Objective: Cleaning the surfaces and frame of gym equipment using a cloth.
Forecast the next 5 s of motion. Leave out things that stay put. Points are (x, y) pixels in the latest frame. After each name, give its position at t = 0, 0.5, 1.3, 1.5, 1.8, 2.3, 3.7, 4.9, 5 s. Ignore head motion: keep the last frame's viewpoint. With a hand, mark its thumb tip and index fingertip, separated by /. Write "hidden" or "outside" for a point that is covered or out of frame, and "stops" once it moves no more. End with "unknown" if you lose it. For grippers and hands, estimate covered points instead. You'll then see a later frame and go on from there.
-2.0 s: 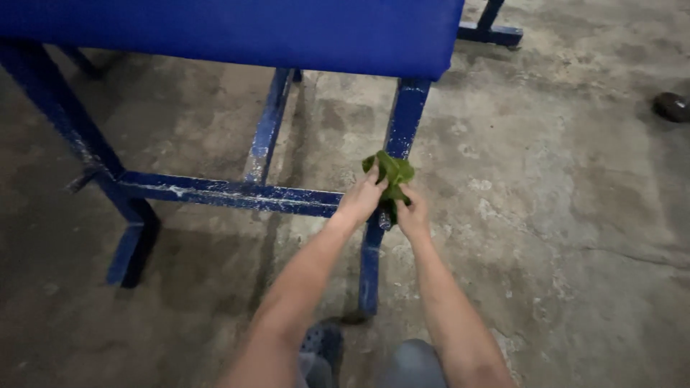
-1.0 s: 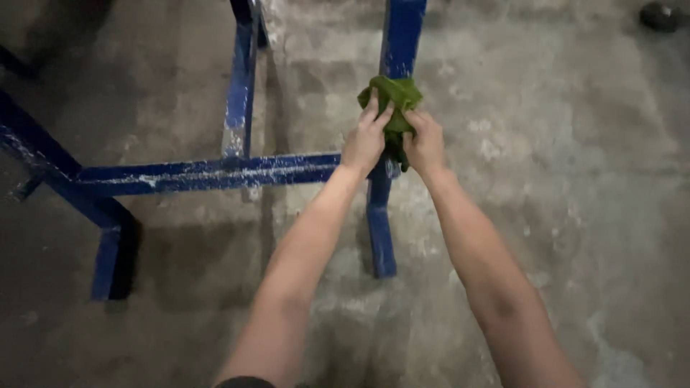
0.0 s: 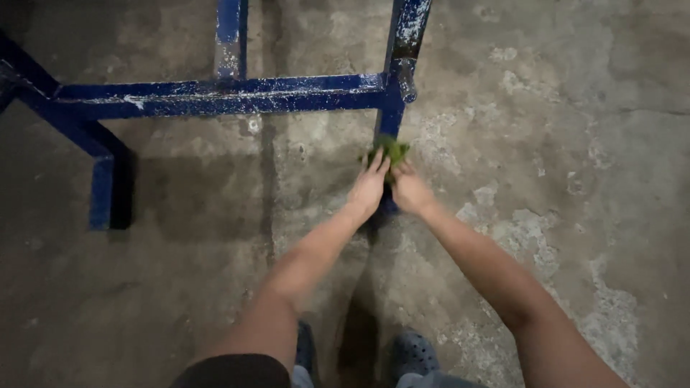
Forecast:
green cloth: (388, 154) (392, 158) (393, 166) (392, 183) (393, 155) (387, 159) (375, 159) (189, 160) (174, 169)
left hand: (374, 179)/(388, 156) (386, 179)/(390, 164) (388, 191)/(391, 173) (386, 211)/(389, 190) (390, 176)/(391, 160) (381, 183)/(385, 165) (372, 178)/(374, 165) (199, 191)/(196, 174) (183, 199)/(177, 176)
right hand: (397, 183)/(391, 165) (395, 188)/(393, 166) (399, 191)/(397, 173) (401, 203)/(397, 188) (404, 177)/(400, 165) (395, 185)/(390, 169) (388, 179)/(381, 166) (211, 194)/(193, 170) (198, 199)/(179, 174)

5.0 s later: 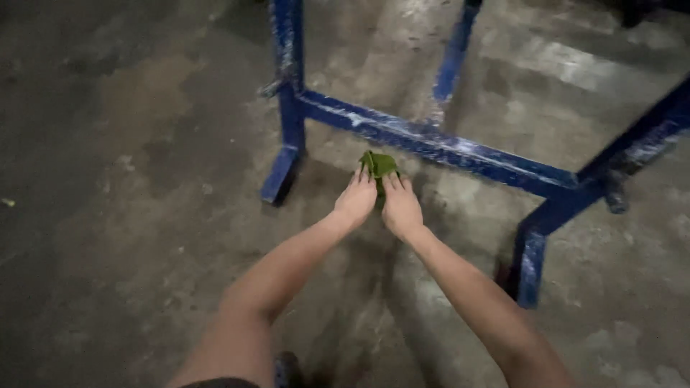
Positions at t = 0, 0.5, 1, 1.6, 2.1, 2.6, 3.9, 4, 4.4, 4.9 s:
green cloth: (378, 167) (319, 147) (305, 144) (308, 141) (304, 134) (301, 138) (299, 151) (294, 158) (293, 152) (297, 144)
left hand: (367, 194)/(369, 173) (315, 166)/(315, 154) (305, 163)/(303, 151) (306, 166)/(304, 150) (309, 158)/(303, 137) (307, 159)/(298, 142) (302, 177)/(294, 162) (300, 185)/(292, 169) (303, 177)/(294, 163) (305, 171)/(297, 153)
right hand: (390, 203)/(386, 175) (331, 177)/(326, 153) (321, 165)/(310, 150) (320, 161)/(312, 150) (315, 149)/(307, 139) (312, 152)/(305, 141) (307, 158)/(305, 156) (307, 172)/(297, 162) (303, 162)/(298, 153) (303, 156)/(301, 145)

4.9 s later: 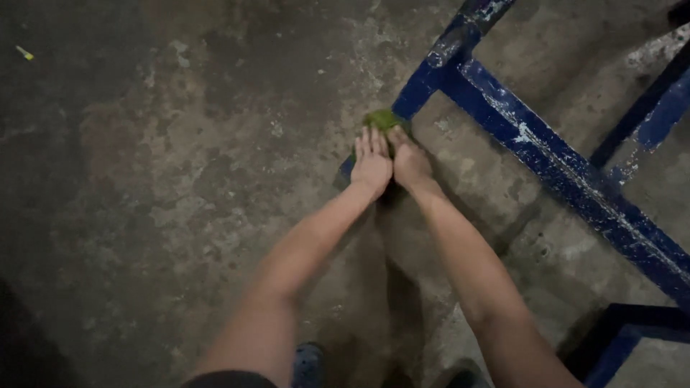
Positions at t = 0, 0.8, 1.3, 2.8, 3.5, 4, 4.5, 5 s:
green cloth: (385, 125) (378, 138) (376, 172) outside hidden hidden hidden hidden
left hand: (380, 162)/(378, 134) (368, 174)/(366, 148) (363, 184)/(366, 174) (627, 196)/outside unknown
right hand: (389, 148)/(390, 130) (387, 170)/(377, 146) (393, 194)/(382, 172) outside unknown

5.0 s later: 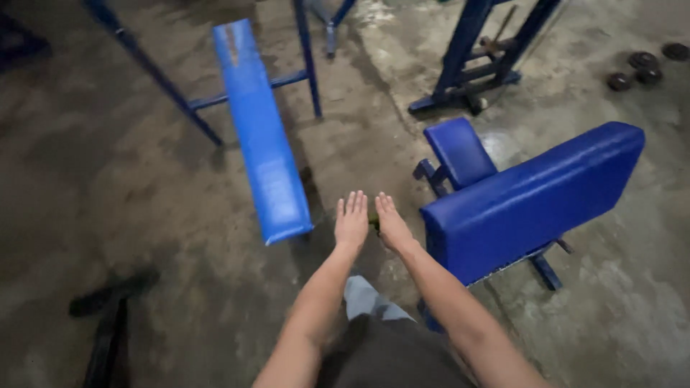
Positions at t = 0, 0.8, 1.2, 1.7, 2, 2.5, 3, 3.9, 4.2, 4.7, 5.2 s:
green cloth: (374, 223) (412, 151) (418, 156) (469, 161) (512, 165) (561, 170) (568, 186) (599, 197) (608, 196) (633, 215) (650, 218)
left hand: (363, 215)/(363, 195) (403, 147)/(416, 133) (415, 144)/(432, 139) (468, 152)/(480, 150) (512, 159)/(517, 163) (561, 165)/(577, 171) (551, 176)/(574, 181) (575, 189)/(602, 192) (581, 191)/(608, 189) (606, 201)/(631, 209) (625, 205)/(653, 214)
right hand: (387, 228)/(379, 197) (417, 166)/(426, 138) (421, 168)/(440, 151) (466, 171)/(489, 160) (505, 172)/(531, 167) (553, 177)/(581, 177) (546, 186)/(568, 189) (569, 187)/(598, 196) (575, 192)/(607, 196) (600, 204)/(633, 209) (621, 209)/(652, 219)

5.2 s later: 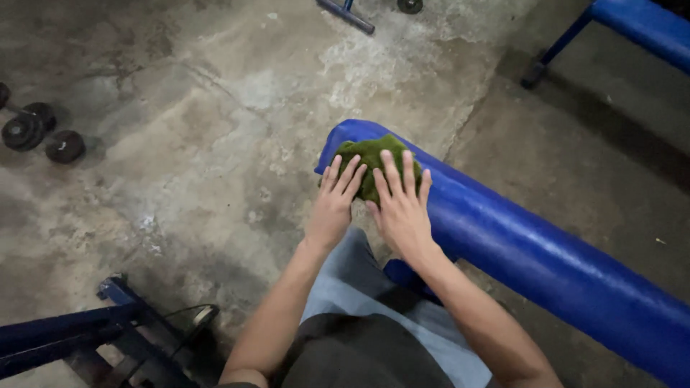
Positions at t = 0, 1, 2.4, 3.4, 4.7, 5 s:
green cloth: (372, 167) (358, 167) (380, 168) (378, 153) (414, 176) (415, 155)
left hand: (350, 197)/(364, 166) (324, 192)/(340, 162) (348, 196)/(366, 167) (352, 178)/(369, 146) (382, 200)/(402, 172) (398, 170)/(408, 140)
right hand: (370, 204)/(379, 167) (340, 196)/(347, 166) (372, 204)/(375, 169) (371, 183)/(382, 148) (405, 210)/(414, 176) (408, 178)/(423, 145)

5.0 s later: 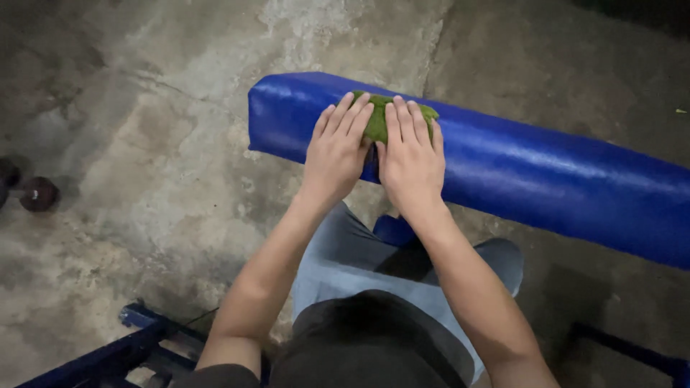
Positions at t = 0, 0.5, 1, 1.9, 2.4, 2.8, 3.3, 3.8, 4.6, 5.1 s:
green cloth: (383, 120) (397, 135) (404, 150) (411, 171) (436, 166) (453, 159) (459, 166) (452, 192) (491, 169) (504, 190)
left hand: (367, 141)/(370, 103) (376, 162)/(380, 126) (380, 180)/(390, 143) (382, 202)/(396, 174) (411, 192)/(426, 159) (430, 186)/(443, 149) (422, 199)/(445, 167) (415, 219)/(440, 195) (465, 190)/(483, 153) (477, 221)/(497, 181)
right hand: (380, 147)/(390, 106) (393, 171)/(399, 123) (406, 181)/(410, 140) (415, 214)/(420, 177) (435, 201)/(445, 163) (448, 196)/(458, 151) (461, 206)/(458, 163) (454, 230)/(449, 196) (490, 196)/(499, 160) (498, 222)/(508, 184)

